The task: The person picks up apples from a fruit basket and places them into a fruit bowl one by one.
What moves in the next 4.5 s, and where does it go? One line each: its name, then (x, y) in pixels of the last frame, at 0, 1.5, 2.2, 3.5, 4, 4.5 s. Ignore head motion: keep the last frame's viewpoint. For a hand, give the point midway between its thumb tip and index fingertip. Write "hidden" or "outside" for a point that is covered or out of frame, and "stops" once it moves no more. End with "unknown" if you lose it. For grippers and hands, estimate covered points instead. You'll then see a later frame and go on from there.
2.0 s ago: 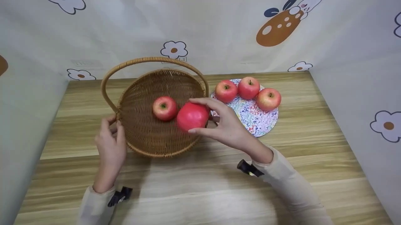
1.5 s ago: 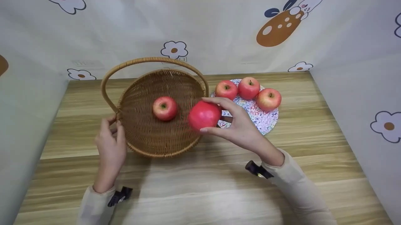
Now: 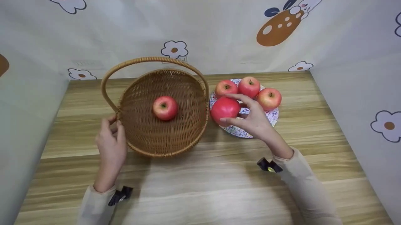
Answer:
red apple: (225, 111) (233, 115) (228, 112) stops

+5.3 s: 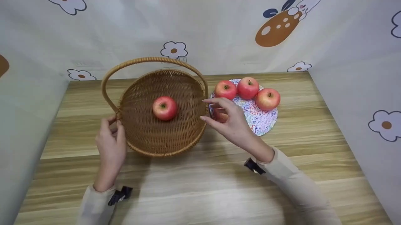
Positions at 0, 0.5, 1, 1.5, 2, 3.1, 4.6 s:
right hand: (201, 112) (188, 110) (179, 108) (172, 106) (167, 104) (164, 108) (161, 110)

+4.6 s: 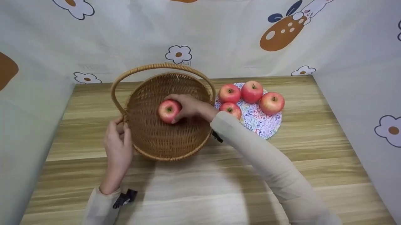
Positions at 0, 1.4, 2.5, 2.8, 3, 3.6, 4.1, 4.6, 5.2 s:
red apple: (170, 111) (172, 114) (180, 114) (183, 115) (186, 117) (193, 120) (198, 120) (205, 118) (216, 117)
right hand: (165, 113) (167, 116) (175, 116) (179, 117) (182, 118) (188, 121) (193, 121) (201, 119) (213, 119)

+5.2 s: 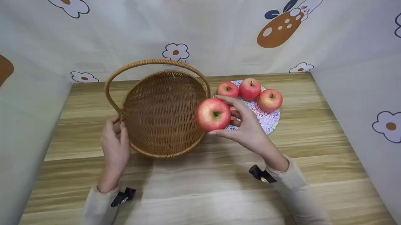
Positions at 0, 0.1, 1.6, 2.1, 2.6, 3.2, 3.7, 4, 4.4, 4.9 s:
red apple: (213, 115) (214, 115) (232, 112) (242, 109) (247, 105) (252, 101) stops
right hand: (211, 116) (212, 117) (230, 114) (240, 111) (246, 107) (250, 102) (250, 101) (250, 102) stops

